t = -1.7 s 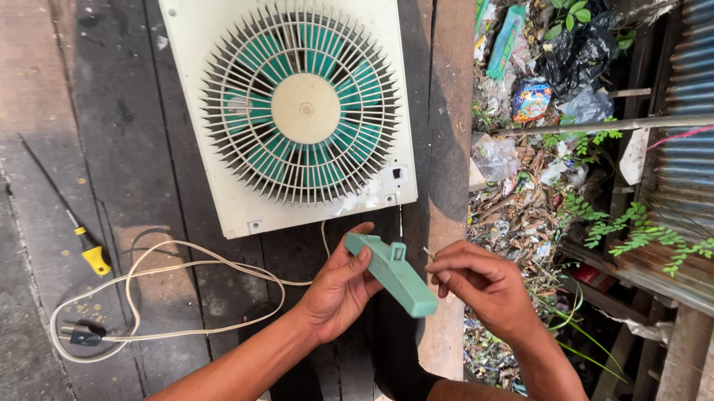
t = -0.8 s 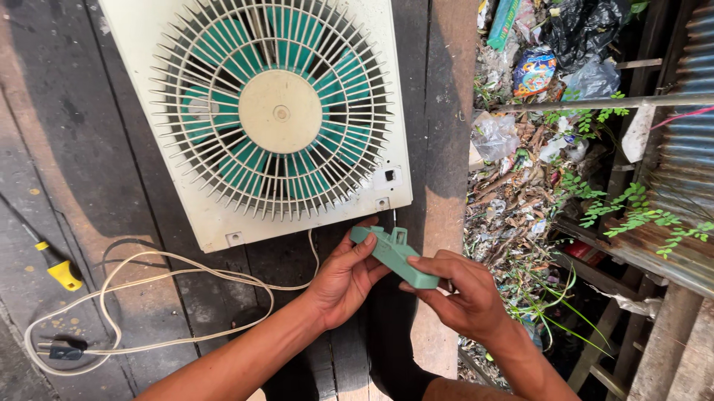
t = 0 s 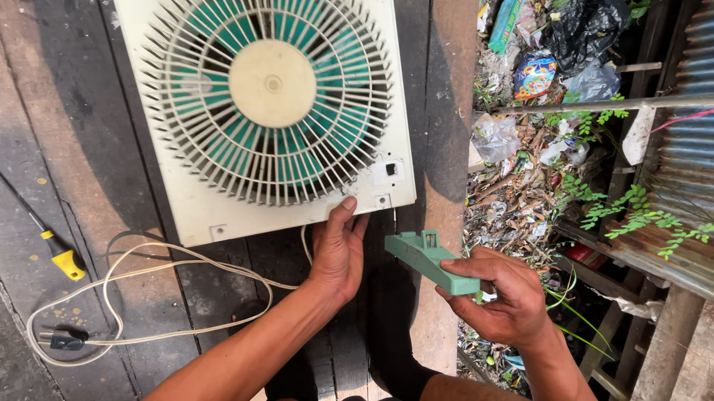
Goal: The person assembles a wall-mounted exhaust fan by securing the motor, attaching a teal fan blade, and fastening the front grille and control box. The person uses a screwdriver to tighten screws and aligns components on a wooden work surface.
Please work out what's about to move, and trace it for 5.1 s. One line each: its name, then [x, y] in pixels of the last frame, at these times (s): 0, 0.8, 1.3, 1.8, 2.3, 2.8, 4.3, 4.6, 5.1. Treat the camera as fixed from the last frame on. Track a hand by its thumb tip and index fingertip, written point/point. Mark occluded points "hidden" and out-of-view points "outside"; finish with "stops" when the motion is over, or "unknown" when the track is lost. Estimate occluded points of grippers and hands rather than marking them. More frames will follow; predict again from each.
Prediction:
cream box fan with teal blades: [272, 95] [295, 131] [301, 136] [298, 141] [290, 141] [293, 141] [276, 125] [288, 114] [295, 105]
teal plastic fan foot: [433, 262] [468, 265] [446, 256] [418, 233] [404, 229] [421, 223] [414, 219] [406, 234] [396, 241]
left hand: [349, 203]/[348, 188] [357, 206]/[360, 193] [362, 206]/[362, 194] [361, 205]/[365, 194] [361, 205]/[368, 193] [364, 202]/[371, 193] [366, 207]/[372, 199] [368, 211]/[364, 194] [379, 214]/[362, 196]
right hand: [441, 288]/[451, 264] [494, 279]/[504, 251] [467, 269]/[474, 239] [433, 238]/[433, 215] [414, 239]/[421, 209] [401, 230]/[410, 226] [400, 224]/[406, 222] [391, 230]/[393, 225] [389, 235]/[396, 233]

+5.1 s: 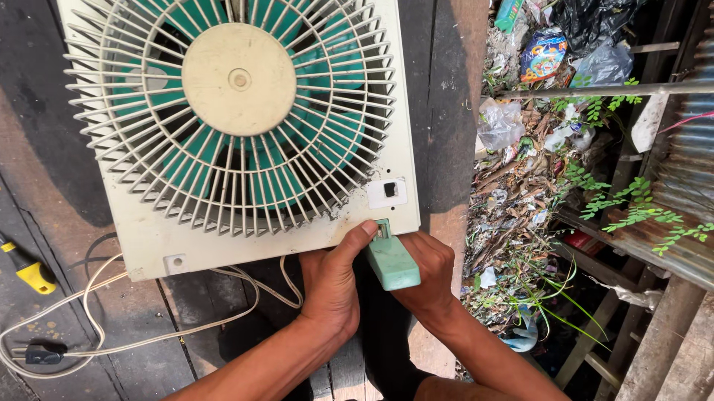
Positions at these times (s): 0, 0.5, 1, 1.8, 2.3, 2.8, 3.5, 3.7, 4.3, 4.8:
small metal screw: hidden hidden hidden [424, 239] [430, 231] [390, 241] [376, 233] [374, 233] hidden hidden
right hand: [382, 248]/[390, 246] [385, 251]/[402, 226] [376, 247]/[407, 190] [434, 253]/[424, 244] [433, 263]/[423, 251] [403, 235]/[398, 237] [387, 233]/[383, 234] [384, 238]/[377, 238] [370, 240]/[364, 231] [391, 244]/[368, 227]

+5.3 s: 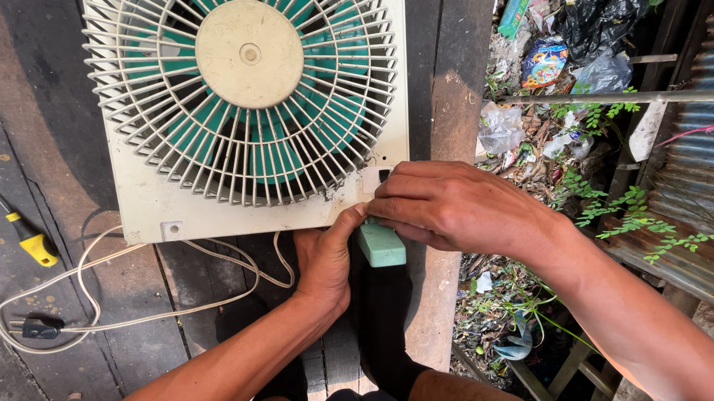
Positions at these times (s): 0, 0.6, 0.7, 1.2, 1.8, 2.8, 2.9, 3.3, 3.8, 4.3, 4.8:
cream box fan with teal blades: [252, 74] [257, 75] [258, 74] [259, 75] [274, 76] [285, 60] [285, 75] [253, 71] [269, 79] [262, 83] [263, 81]
teal plastic fan foot: [382, 243] [383, 241] [384, 240] [381, 238] [386, 241] [368, 227] [366, 226] [360, 221] [384, 239] stops
small metal screw: hidden hidden hidden hidden hidden hidden hidden hidden [380, 214] [381, 214] [403, 213]
yellow and black screwdriver: [13, 217] [13, 217] [13, 217] [13, 217] [13, 217] outside outside [580, 229] [555, 270] [509, 270] [500, 269]
left hand: [361, 212]/[354, 195] [361, 212]/[354, 196] [362, 212]/[355, 195] [359, 211]/[354, 195] [354, 209]/[336, 184] [356, 227]/[345, 206] [352, 226]/[340, 203] [350, 204]/[341, 185] [369, 211]/[357, 190] stops
right hand: [399, 228]/[372, 207] [399, 227]/[376, 210] [394, 227]/[376, 209] [390, 227]/[374, 211] [277, 243]/[266, 221] outside outside [655, 257]/outside [567, 299]/[594, 243] [543, 349]/[564, 285] [535, 337]/[534, 286]

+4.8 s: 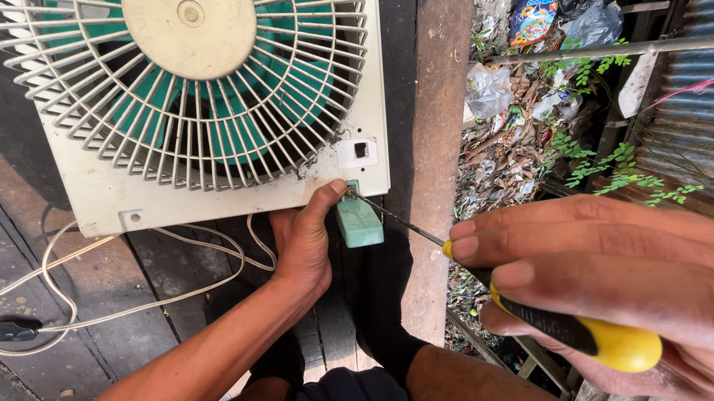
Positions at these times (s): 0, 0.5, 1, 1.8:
yellow and black screwdriver: [457, 252] [451, 258] [432, 255] [422, 242]
right hand: [503, 325]/[497, 270] [507, 342]/[474, 265] [483, 362]/[449, 287] [453, 359]/[424, 262]

